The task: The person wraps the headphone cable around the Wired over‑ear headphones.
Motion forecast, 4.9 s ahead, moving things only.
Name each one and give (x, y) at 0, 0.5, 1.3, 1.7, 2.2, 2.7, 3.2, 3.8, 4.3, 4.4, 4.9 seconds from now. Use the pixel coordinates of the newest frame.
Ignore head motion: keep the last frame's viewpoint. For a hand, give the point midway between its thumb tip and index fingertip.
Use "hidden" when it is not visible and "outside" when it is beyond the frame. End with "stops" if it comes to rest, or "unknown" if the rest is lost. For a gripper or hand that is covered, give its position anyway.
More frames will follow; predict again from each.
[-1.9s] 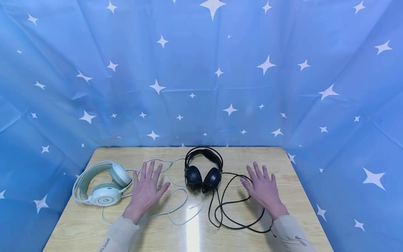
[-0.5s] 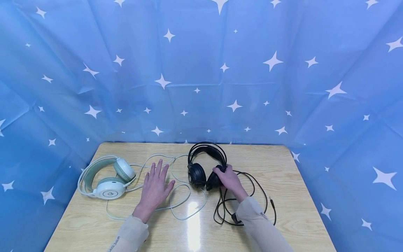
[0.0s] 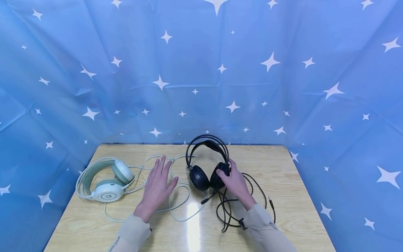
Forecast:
black wired over-ear headphones: (208, 165) (205, 171) (202, 177) (200, 174) (202, 176) (202, 175) (200, 175) (200, 175) (190, 163) (186, 159) (180, 151)
left hand: (178, 170) (187, 151) (197, 155) (190, 155) (193, 164) (191, 169) (188, 166) (184, 166) (170, 158) (166, 156) (162, 149)
right hand: (228, 163) (227, 167) (223, 172) (222, 167) (222, 162) (222, 162) (220, 162) (218, 162) (243, 162) (244, 168) (227, 195)

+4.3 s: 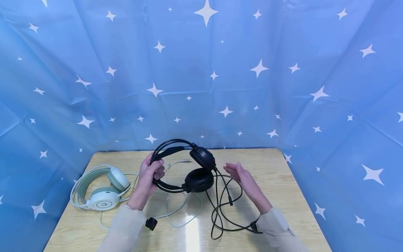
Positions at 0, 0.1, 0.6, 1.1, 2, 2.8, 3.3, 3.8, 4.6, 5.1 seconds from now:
black wired over-ear headphones: (185, 167) (181, 163) (175, 155) (170, 154) (184, 170) (188, 185) (191, 174) (193, 156) (191, 152) (187, 153)
left hand: (165, 162) (161, 160) (157, 153) (153, 152) (172, 161) (166, 169) (163, 158) (163, 154) (164, 154) (168, 155)
right hand: (237, 164) (238, 171) (222, 197) (214, 208) (217, 172) (211, 160) unknown

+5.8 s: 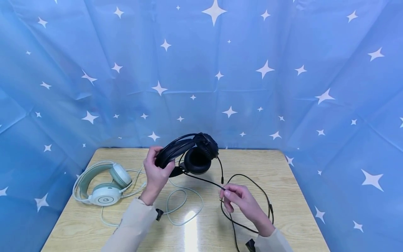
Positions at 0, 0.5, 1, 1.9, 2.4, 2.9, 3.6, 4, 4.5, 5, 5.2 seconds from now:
black wired over-ear headphones: (188, 155) (183, 153) (188, 170) (196, 185) (197, 175) (195, 162) (193, 155) (189, 155) (187, 158) (186, 163) (186, 165)
left hand: (174, 155) (171, 157) (177, 163) (172, 170) (168, 164) (165, 160) (164, 158) (164, 157) (170, 159) (171, 162) (173, 163)
right hand: (228, 195) (233, 192) (236, 171) (217, 153) (211, 159) (205, 178) (199, 188) (202, 194) (211, 197) (224, 199) (232, 194)

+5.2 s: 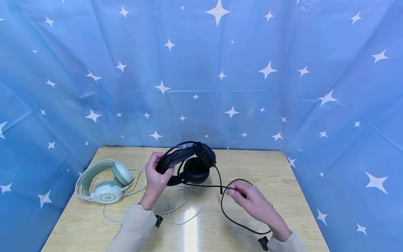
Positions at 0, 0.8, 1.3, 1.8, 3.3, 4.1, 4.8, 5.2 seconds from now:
black wired over-ear headphones: (188, 164) (193, 180) (194, 185) (195, 190) (197, 162) (194, 158) (190, 162) (189, 164)
left hand: (175, 162) (182, 171) (179, 174) (175, 174) (167, 160) (168, 161) (174, 163) (175, 165)
right hand: (233, 194) (231, 170) (228, 164) (219, 160) (205, 188) (206, 196) (208, 197) (211, 200)

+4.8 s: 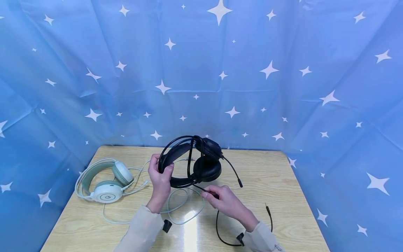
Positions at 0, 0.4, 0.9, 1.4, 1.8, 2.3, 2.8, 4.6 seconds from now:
black wired over-ear headphones: (191, 162) (190, 164) (190, 167) (193, 174) (193, 176) (194, 186) (195, 194) (198, 166)
left hand: (174, 163) (175, 165) (176, 168) (181, 171) (182, 171) (180, 174) (177, 177) (169, 167)
right hand: (208, 197) (211, 200) (227, 191) (229, 176) (227, 171) (223, 168) (220, 167) (203, 191)

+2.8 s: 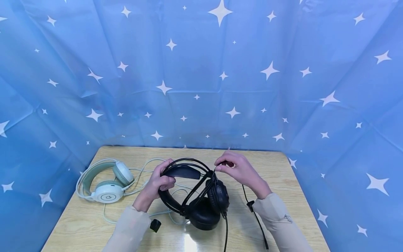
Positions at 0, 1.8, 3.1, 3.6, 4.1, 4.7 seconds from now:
black wired over-ear headphones: (196, 194) (199, 166) (190, 164) (194, 170) (196, 175) (197, 181)
left hand: (178, 177) (170, 167) (174, 166) (181, 170) (184, 173) (187, 175)
right hand: (220, 167) (203, 191) (206, 200) (216, 197) (228, 185) (229, 179)

